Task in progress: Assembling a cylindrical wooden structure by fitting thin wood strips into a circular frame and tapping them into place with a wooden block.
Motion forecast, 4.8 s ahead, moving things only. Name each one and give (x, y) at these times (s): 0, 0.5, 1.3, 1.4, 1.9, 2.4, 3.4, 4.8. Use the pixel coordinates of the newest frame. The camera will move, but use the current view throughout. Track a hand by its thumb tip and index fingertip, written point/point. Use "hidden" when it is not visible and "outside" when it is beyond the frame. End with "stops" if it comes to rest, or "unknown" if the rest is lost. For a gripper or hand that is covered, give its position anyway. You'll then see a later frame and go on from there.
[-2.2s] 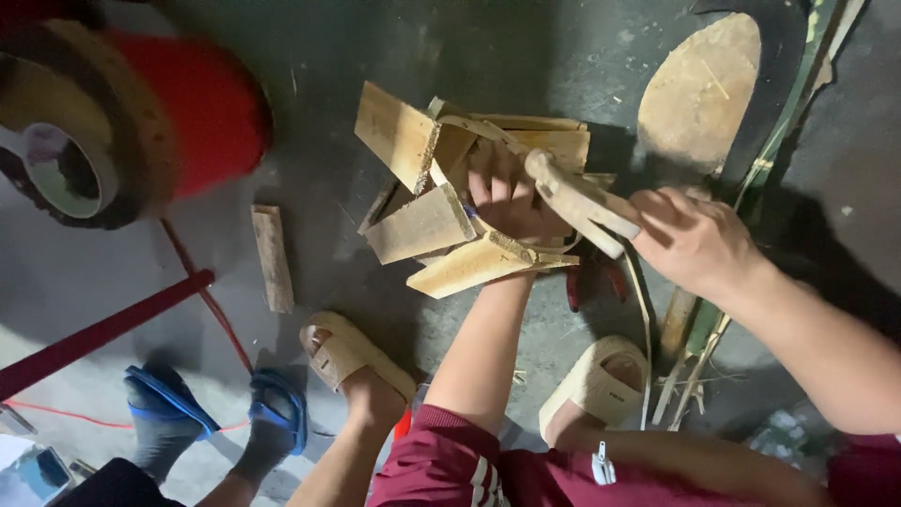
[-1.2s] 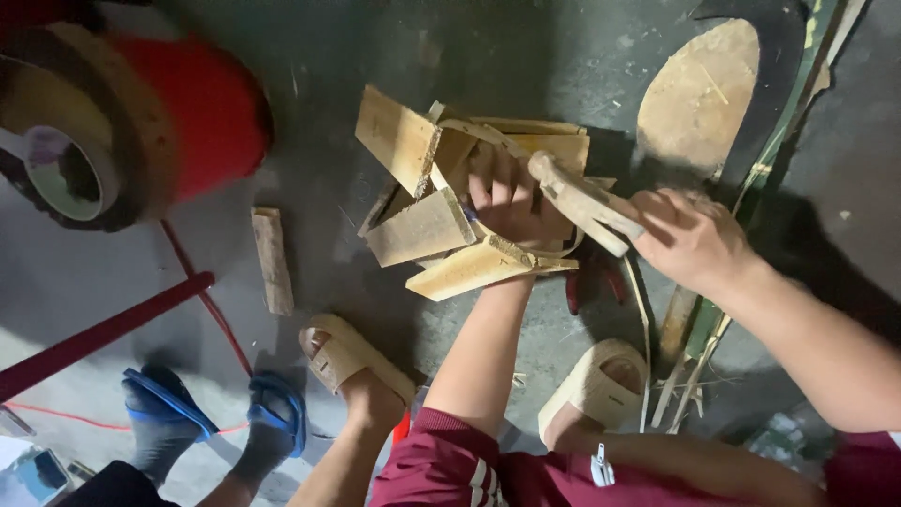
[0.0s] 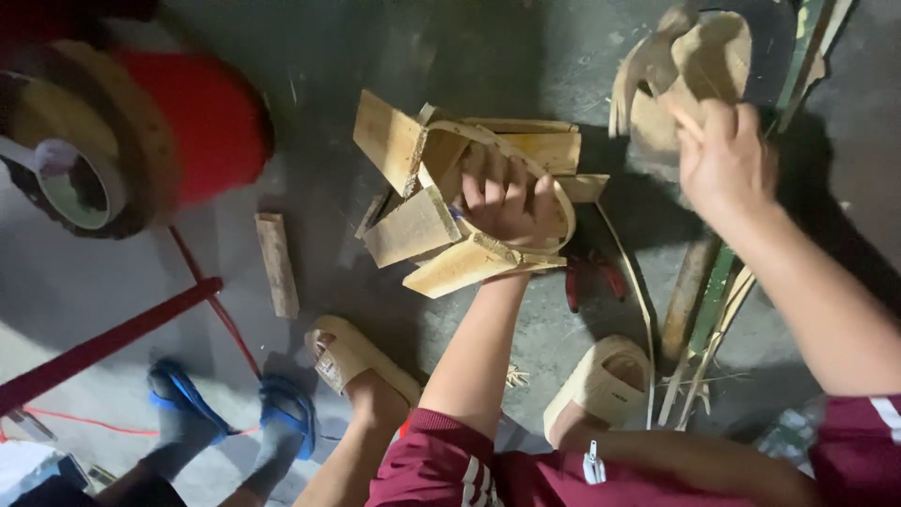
claw hammer with black grip: (684, 115) (708, 131) stops
bamboo hoop with attached wooden slats: (455, 199) (453, 188) (451, 187) (456, 190) (457, 238) (481, 275) (488, 259) (489, 263)
left hand: (547, 175)/(519, 159) (554, 196)/(531, 161) (305, 201)/(308, 178) (332, 160)/(337, 129) (333, 204)/(374, 170) (324, 309)/(368, 251) (348, 259)/(397, 230) (499, 207)/(502, 153)
right hand: (688, 134)/(707, 109) (608, 142)/(612, 148) (548, 197)/(535, 170) (549, 200)/(532, 172) (533, 222)/(521, 194) (575, 235)/(549, 191) (579, 216)/(558, 165) (541, 209)/(541, 174)

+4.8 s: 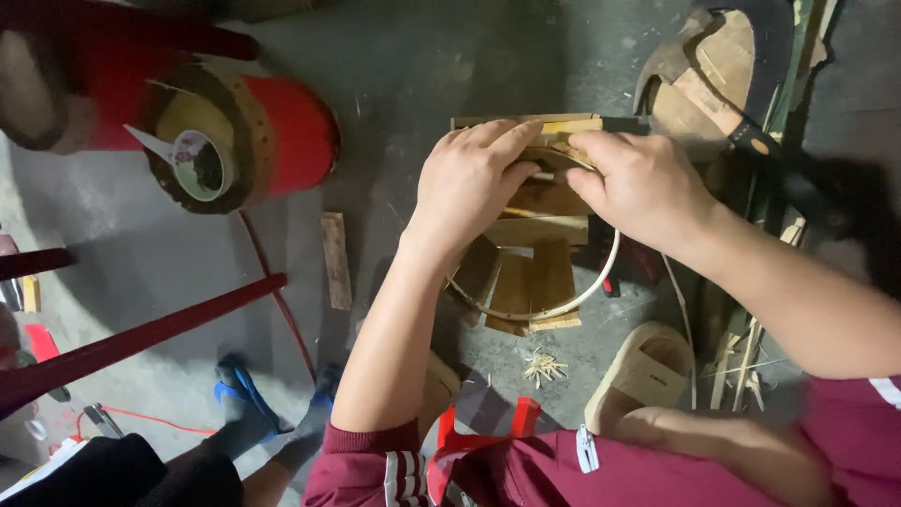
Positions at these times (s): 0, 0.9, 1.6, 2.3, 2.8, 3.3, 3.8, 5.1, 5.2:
bamboo hoop with attached wooden slats: (528, 225) (529, 226) (528, 239) (523, 243) (518, 257) (455, 236) (464, 190) (483, 168) (482, 173)
left hand: (536, 175)/(537, 125) (547, 181)/(553, 126) (396, 248)/(370, 192) (428, 249)/(463, 252) (434, 247)/(468, 241) (387, 239)/(421, 218) (390, 208)/(410, 182) (438, 167)/(409, 158) (445, 166)/(405, 159)
right hand: (573, 173)/(572, 143) (590, 179)/(589, 159) (600, 197)/(591, 165) (583, 208)/(540, 152) (537, 191)/(503, 177) (519, 198)/(466, 188) (529, 170)/(502, 153) (567, 148)/(533, 121) (566, 148)/(531, 122)

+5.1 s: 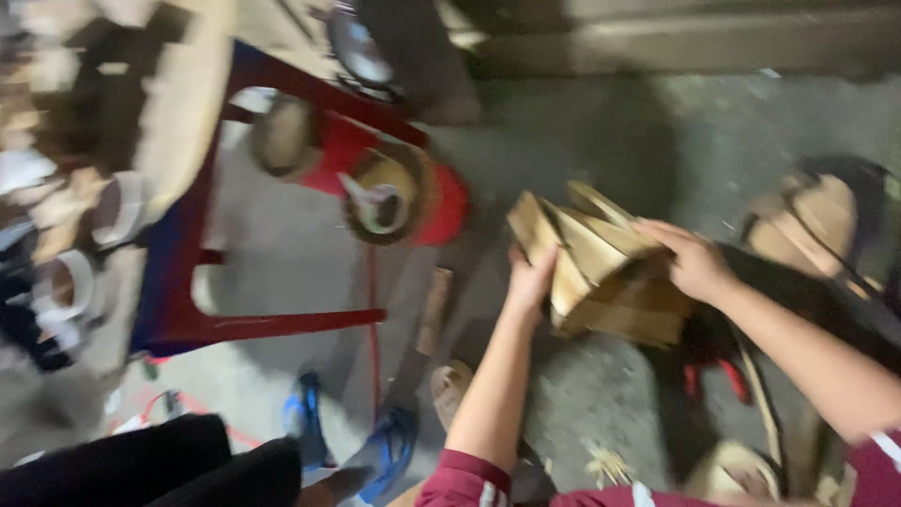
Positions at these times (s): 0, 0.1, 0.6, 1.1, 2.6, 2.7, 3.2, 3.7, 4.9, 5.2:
bamboo hoop with attached wooden slats: (588, 256) (586, 260) (565, 287) (579, 291) (590, 289) (587, 291) (585, 288) (577, 283) (571, 288) (573, 293)
pale flat wood strip: hidden outside outside outside outside outside outside (790, 207) (649, 279) (634, 285)
left hand: (552, 246)/(525, 237) (558, 247)/(521, 237) (556, 292)/(497, 274) (572, 298)/(515, 271) (590, 316)/(576, 281) (591, 317)/(579, 283) (592, 314)/(583, 282) (596, 322)/(588, 289) (588, 320)/(594, 266) (566, 311)/(570, 266)
right hand: (667, 256)/(640, 227) (666, 256)/(639, 228) (632, 269)/(607, 250) (671, 268)/(659, 235) outside outside outside (858, 287)/(868, 278) (688, 299)/(692, 294) (671, 294)/(680, 293)

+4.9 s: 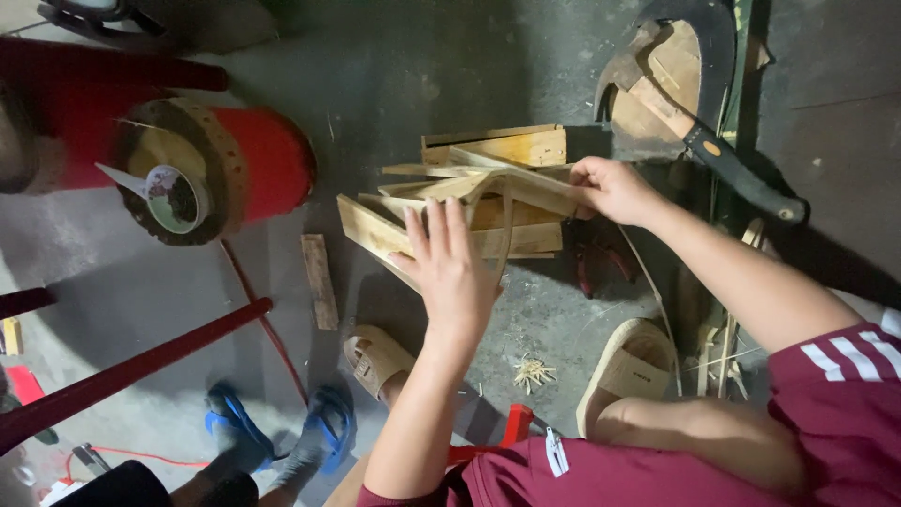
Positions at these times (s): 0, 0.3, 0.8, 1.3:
bamboo hoop with attached wooden slats: (436, 228) (439, 234) (435, 240) (418, 216)
pale flat wood strip: (524, 183) (509, 196) (480, 213) (463, 215)
left hand: (466, 255)/(452, 197) (439, 255)/(423, 207) (414, 258)/(392, 223) (409, 256)/(381, 229)
right hand: (566, 191)/(569, 183) (549, 192)/(557, 187) (530, 201)/(527, 195) (517, 209)/(517, 207)

